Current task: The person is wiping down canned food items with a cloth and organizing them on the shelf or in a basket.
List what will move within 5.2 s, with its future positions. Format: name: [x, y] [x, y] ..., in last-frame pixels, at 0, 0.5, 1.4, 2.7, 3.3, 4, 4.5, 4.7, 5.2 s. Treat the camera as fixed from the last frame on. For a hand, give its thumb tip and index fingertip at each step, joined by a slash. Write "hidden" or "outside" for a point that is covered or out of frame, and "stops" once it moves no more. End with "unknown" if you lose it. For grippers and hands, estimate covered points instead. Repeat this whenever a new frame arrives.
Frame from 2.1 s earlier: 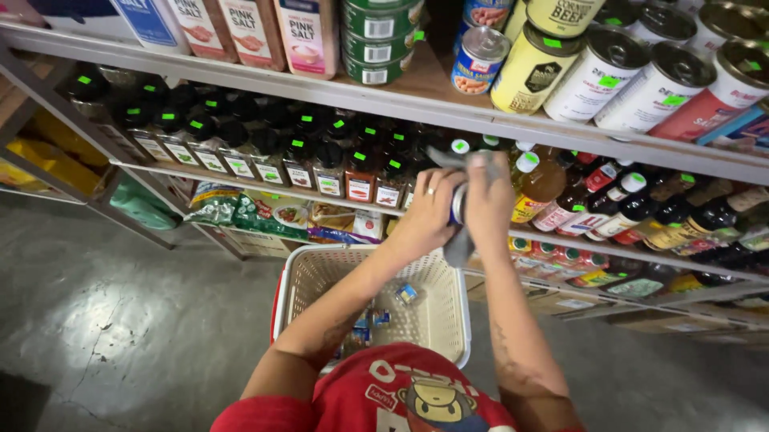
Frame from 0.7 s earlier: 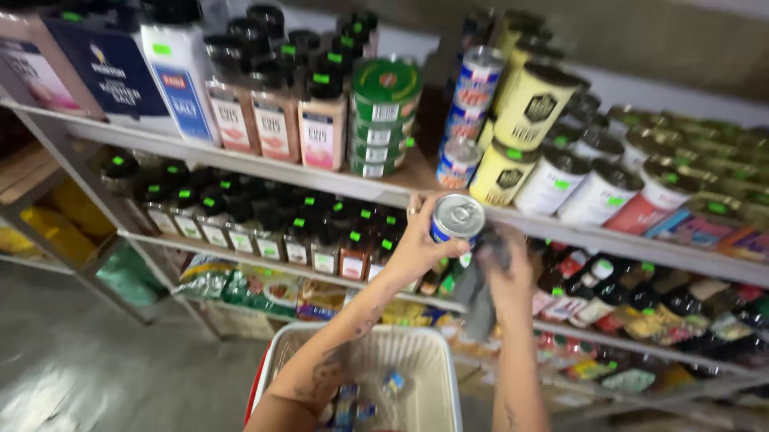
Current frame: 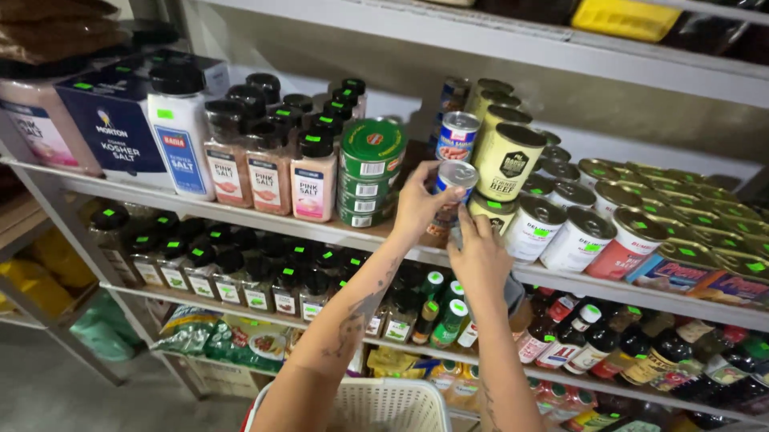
gray cleaning cloth: [511, 288] [512, 292] [476, 312] outside [417, 411] [457, 323] [472, 328] [447, 339] [464, 321]
blue Vienna sausage can: [454, 184] [454, 187] hidden hidden hidden [464, 197] stops
blue Vienna sausage can: hidden hidden hidden [358, 431] [408, 387] [435, 318] [443, 319] [442, 314] [443, 325]
left hand: [468, 192]/[447, 165] [462, 202]/[438, 181] unknown
right hand: [450, 243]/[460, 208] [451, 247]/[463, 214] [455, 312]/[485, 298] [356, 429]/[378, 418] [415, 346]/[418, 342] [454, 329]/[461, 305] [474, 315]/[474, 310] [441, 328]/[445, 324] [460, 318]/[463, 313]

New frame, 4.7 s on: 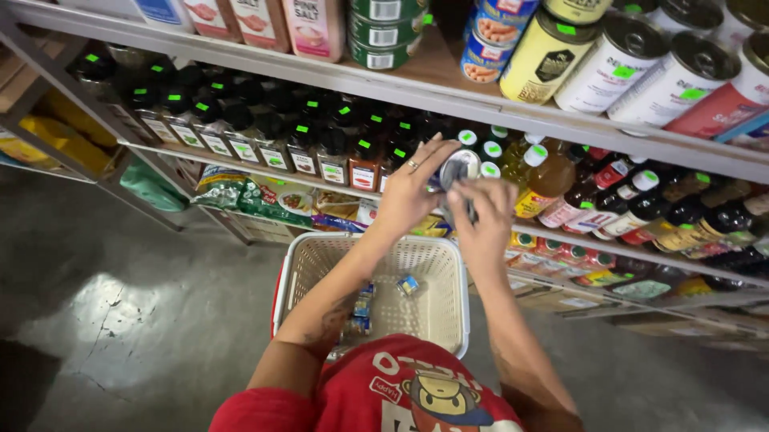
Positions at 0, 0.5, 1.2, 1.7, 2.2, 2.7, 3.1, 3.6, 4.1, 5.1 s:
gray cleaning cloth: [460, 198] [481, 180] [489, 190] [471, 153] [527, 182] [505, 50] [488, 71] [493, 88] [497, 77] [479, 68]
blue Vienna sausage can: [502, 19] [502, 19] [502, 19] [502, 19] [502, 19] [502, 19] [502, 19] [502, 19] [499, 10] outside
blue Vienna sausage can: [457, 172] [457, 183] [470, 168] [478, 158] [487, 146] outside outside outside outside outside
left hand: [459, 195]/[457, 144] [464, 206]/[459, 153] [479, 177]/[462, 137] [483, 205]/[490, 167] [505, 180]/[483, 114] outside outside outside [484, 38]/[462, 4] outside
right hand: [454, 186]/[459, 183] [477, 176]/[481, 170] [524, 148]/[494, 149] [487, 167]/[497, 157] [523, 158]/[549, 129] [504, 22]/outside [494, 42]/outside [485, 51]/outside [481, 70]/[495, 52] [482, 69]/[504, 33]

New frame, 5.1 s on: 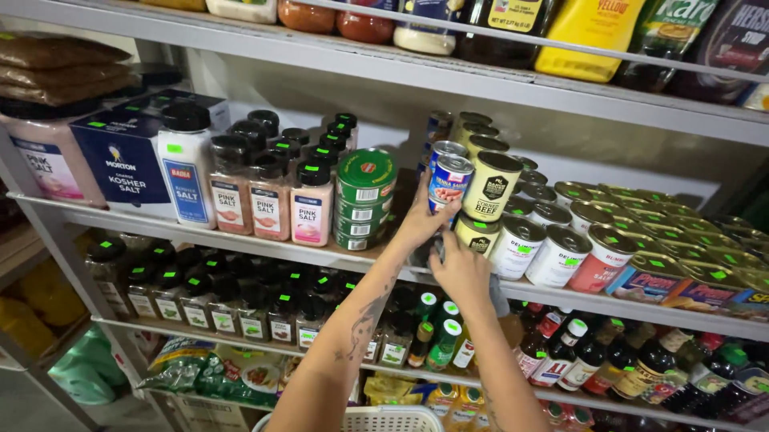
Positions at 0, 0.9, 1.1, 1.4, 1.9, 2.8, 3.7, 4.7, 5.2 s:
gray cleaning cloth: [430, 252] [478, 280] [476, 277] [473, 272] [425, 252] [421, 253] [423, 258] outside outside
blue Vienna sausage can: [440, 206] [439, 197] [439, 192] [439, 186] [440, 178] [441, 174] [441, 179] hidden hidden
blue Vienna sausage can: [449, 181] [446, 170] [444, 166] [444, 160] [445, 152] [444, 150] [446, 149] hidden hidden
stack of blue Vienna sausage cans: [445, 154] [441, 142] [439, 141] [440, 135] [443, 127] hidden hidden hidden hidden
left hand: [464, 203]/[431, 167] [463, 191]/[431, 160] [459, 190]/[433, 162] [448, 167]/[438, 166] [432, 137]/[439, 161] [432, 156]/[433, 180] [432, 155]/[434, 180] outside outside
right hand: [433, 253]/[444, 231] [418, 246]/[432, 242] [413, 239]/[433, 227] [416, 230]/[434, 210] [420, 217]/[436, 199] [414, 219]/[431, 202] [415, 228]/[430, 208] outside outside

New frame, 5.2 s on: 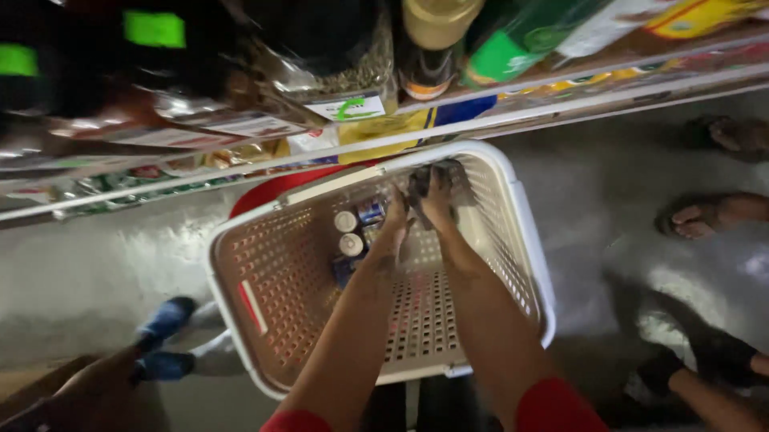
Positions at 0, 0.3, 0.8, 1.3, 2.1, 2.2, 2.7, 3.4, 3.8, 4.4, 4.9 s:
gray cleaning cloth: [421, 186] [425, 203] [493, 158] outside outside outside [502, 59] outside outside [314, 101] [270, 178]
small blue pull-tab can: hidden hidden [469, 158] outside outside outside [383, 17] [252, 52] [181, 117] [32, 70] outside
left hand: [392, 184]/[403, 192] [387, 199]/[398, 212] [487, 184]/[489, 151] [711, 93]/outside outside outside outside outside [410, 138]/outside [327, 71]/outside [176, 13]/outside
right hand: [411, 183]/[438, 163] [415, 189]/[446, 181] [480, 158]/[507, 143] outside outside outside outside outside outside outside outside

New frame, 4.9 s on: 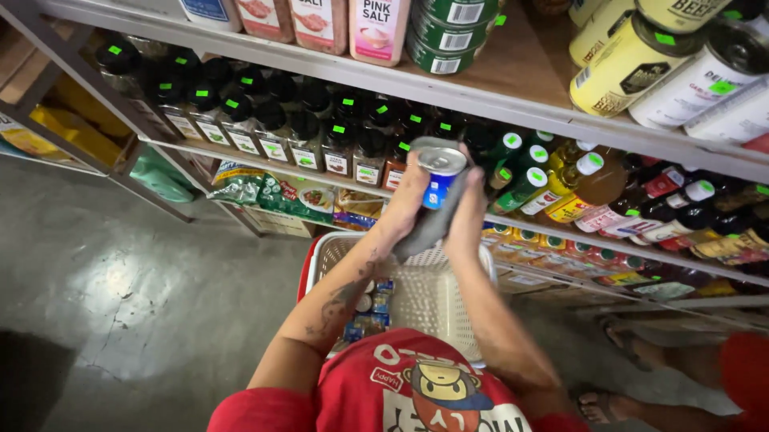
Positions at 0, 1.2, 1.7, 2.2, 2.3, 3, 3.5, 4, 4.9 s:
gray cleaning cloth: [430, 228] [432, 171] [431, 167] [440, 195] [433, 162] [455, 222] [503, 207] [599, 97] [610, 84]
small blue pull-tab can: [439, 175] [416, 169] [407, 166] [397, 163] [404, 171] [443, 177] [468, 168] [574, 50] [581, 50]
left hand: [429, 168]/[442, 165] [416, 160]/[416, 144] [435, 191]/[417, 148] [419, 176]/[403, 143] [408, 160]/[407, 147] [457, 212]/[444, 144] [480, 200]/[467, 131] [571, 97]/[561, 34] [586, 85]/outside
right hand: [470, 168]/[460, 145] [456, 168]/[446, 146] [417, 180]/[422, 175] [467, 166]/[459, 161] [457, 163]/[445, 144] [488, 163]/[478, 172] [485, 185]/[503, 158] [587, 67]/[601, 53] [593, 75]/[617, 54]

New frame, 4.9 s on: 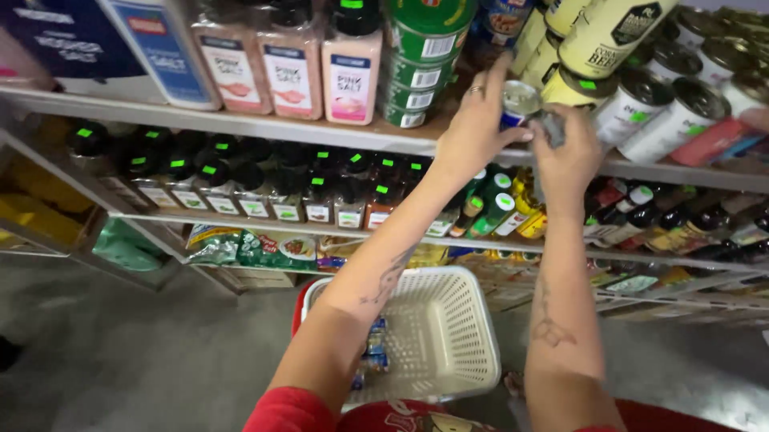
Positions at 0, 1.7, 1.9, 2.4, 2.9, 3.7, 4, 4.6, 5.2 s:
gray cleaning cloth: [547, 132] [376, 359] [359, 368] [296, 272] [243, 204] [246, 204] [272, 167] [335, 223] [329, 213]
small blue pull-tab can: [518, 104] hidden hidden [503, 102] stops
small blue pull-tab can: hidden [353, 311] [348, 319] [246, 245] [261, 214] [282, 172] [304, 174] [318, 169] [352, 204]
left hand: [527, 134]/[505, 58] [360, 315]/[358, 304] [333, 331]/[324, 298] [260, 268]/[248, 219] [238, 198]/[239, 174] [285, 202]/[277, 143] [302, 201]/[302, 146] [316, 191]/[321, 149] [343, 222]/[361, 186]
right hand: [532, 125]/[547, 108] [368, 317]/[392, 315] [353, 322]/[373, 310] [298, 229]/[335, 231] [255, 173]/[278, 167] [265, 185]/[262, 183] [269, 166]/[270, 161] [376, 209]/[385, 210] [354, 196]/[373, 188]

